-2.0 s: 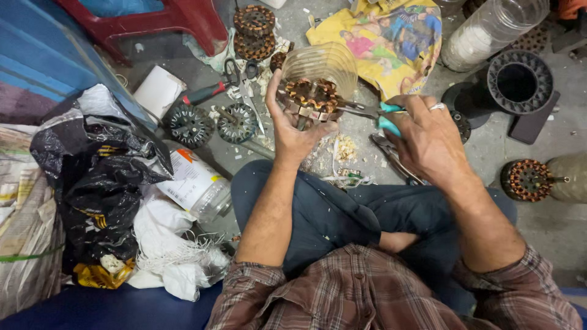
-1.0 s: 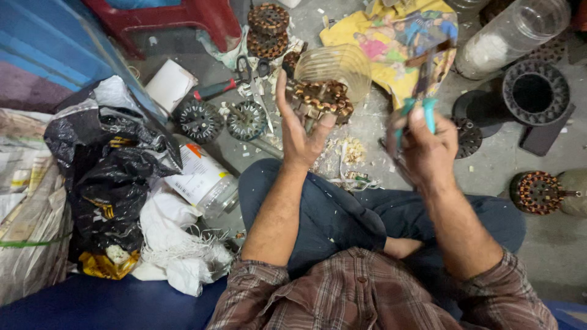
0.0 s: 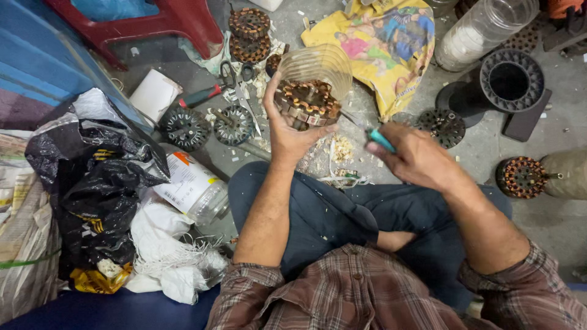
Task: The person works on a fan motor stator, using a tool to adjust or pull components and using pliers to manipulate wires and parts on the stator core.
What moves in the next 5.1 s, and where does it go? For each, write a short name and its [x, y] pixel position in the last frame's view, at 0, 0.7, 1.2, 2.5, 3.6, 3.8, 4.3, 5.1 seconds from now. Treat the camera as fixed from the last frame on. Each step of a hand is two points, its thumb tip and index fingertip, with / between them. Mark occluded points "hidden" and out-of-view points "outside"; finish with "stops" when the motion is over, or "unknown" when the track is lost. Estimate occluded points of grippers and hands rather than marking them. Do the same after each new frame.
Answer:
teal-handled needle-nose pliers: [371, 134] [354, 139] [364, 77] [363, 139] [376, 123] [366, 142] [366, 135] [380, 122]
left hand: [337, 131]/[279, 75] [317, 122]/[286, 79] [319, 126]/[270, 75] [337, 129]/[282, 78] [337, 139]/[278, 76] [340, 135]/[281, 76] [340, 132]/[284, 73] [334, 137]/[273, 72]
right hand: [373, 151]/[378, 146] [370, 139]/[362, 164] [371, 94]/[375, 87] [365, 148]/[365, 169] [385, 144]/[385, 123] [362, 155]/[369, 149] [375, 131]/[371, 154] [397, 143]/[388, 120]

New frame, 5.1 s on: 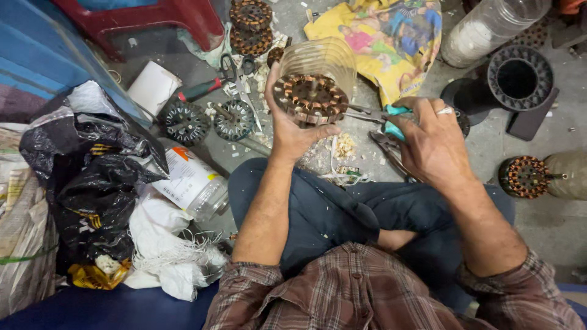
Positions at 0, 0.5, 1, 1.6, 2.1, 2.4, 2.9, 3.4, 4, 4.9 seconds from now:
fan stator with copper coils: [311, 97] [315, 100] [320, 107] [301, 100] [307, 105] [311, 109] [309, 106] [314, 106] [315, 108] [311, 100]
teal-handled needle-nose pliers: [383, 118] [376, 138] [379, 146] [378, 108] [372, 154] [370, 158] [353, 148] [426, 93] [358, 131] [371, 159]
left hand: [336, 133]/[274, 66] [339, 136]/[283, 64] [314, 122]/[292, 69] [277, 107]/[268, 69] [294, 112]/[275, 69] [302, 116]/[284, 72] [305, 115]/[283, 70] [300, 116]/[293, 72] [291, 110]/[296, 72] [277, 99]/[286, 70]
right hand: [400, 140]/[392, 116] [371, 153]/[379, 150] [377, 142]/[370, 153] [372, 127]/[369, 123] [378, 160]/[371, 177] [378, 158]/[375, 178] [365, 149]/[360, 170] [420, 112]/[401, 127] [360, 149]/[361, 136] [363, 166]/[370, 171]

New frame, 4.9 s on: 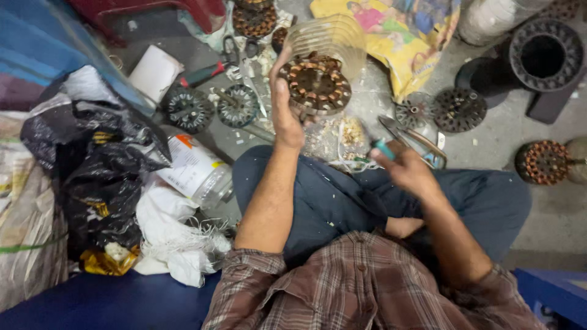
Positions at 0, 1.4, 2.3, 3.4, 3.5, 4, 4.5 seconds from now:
fan stator with copper coils: [315, 85] [356, 128] [363, 134] [357, 114] stops
teal-handled needle-nose pliers: [379, 147] [366, 159] stops
long dark metal pincers: [411, 140] [392, 166] [397, 170] [385, 151] [384, 151] [380, 150] [375, 143]
left hand: [277, 85]/[287, 52] [346, 125]/[353, 106] [369, 143]/[381, 121] [370, 117]/[370, 101] [371, 118]/[372, 103] [370, 114]/[369, 99] [352, 102]/[352, 94]
right hand: [371, 154]/[377, 159] [404, 186]/[375, 168] [393, 203]/[393, 195] [380, 178]/[374, 168] [378, 178]/[372, 175] [372, 174]/[369, 176] [363, 156]/[376, 159]

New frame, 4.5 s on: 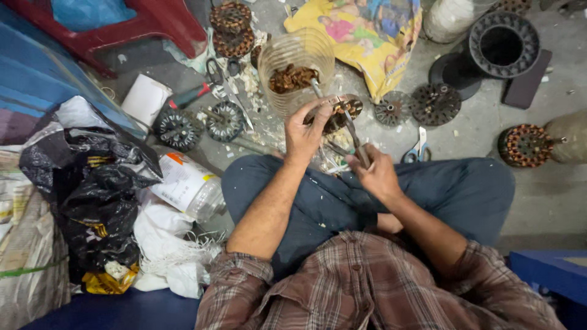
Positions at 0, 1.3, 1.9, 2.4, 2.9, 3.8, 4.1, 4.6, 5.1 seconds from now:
fan stator with copper coils: [336, 113] [348, 126] [339, 117] [338, 115] [341, 116] [336, 108] [337, 112] [338, 116] [336, 117]
long dark metal pincers: [357, 142] [370, 163] [361, 148] [360, 149] [368, 153] [362, 144] [360, 151] [368, 151] [361, 152]
left hand: [328, 104]/[327, 97] [359, 135]/[353, 114] [328, 108]/[327, 100] [338, 113]/[336, 101] [347, 120]/[344, 104] [324, 106]/[325, 98] [328, 109]/[329, 99] [344, 120]/[343, 104] [343, 121]/[339, 105]
right hand: [346, 156]/[360, 158] [370, 179]/[365, 173] [351, 165]/[366, 169] [370, 173]/[355, 165] [370, 179]/[365, 171] [355, 161]/[359, 160] [369, 172]/[351, 170] [377, 175]/[367, 168] [354, 170]/[360, 180]

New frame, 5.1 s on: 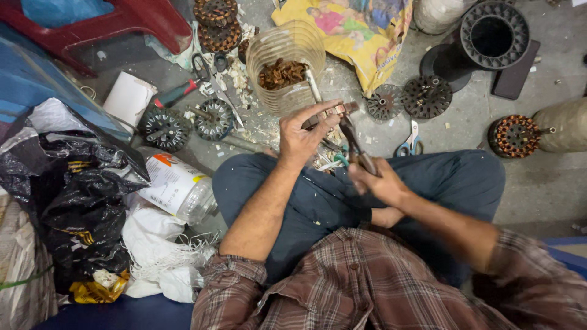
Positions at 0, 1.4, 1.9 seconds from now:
right hand: [350, 167]/[356, 177] [378, 169]/[359, 165] [375, 172]/[361, 164]

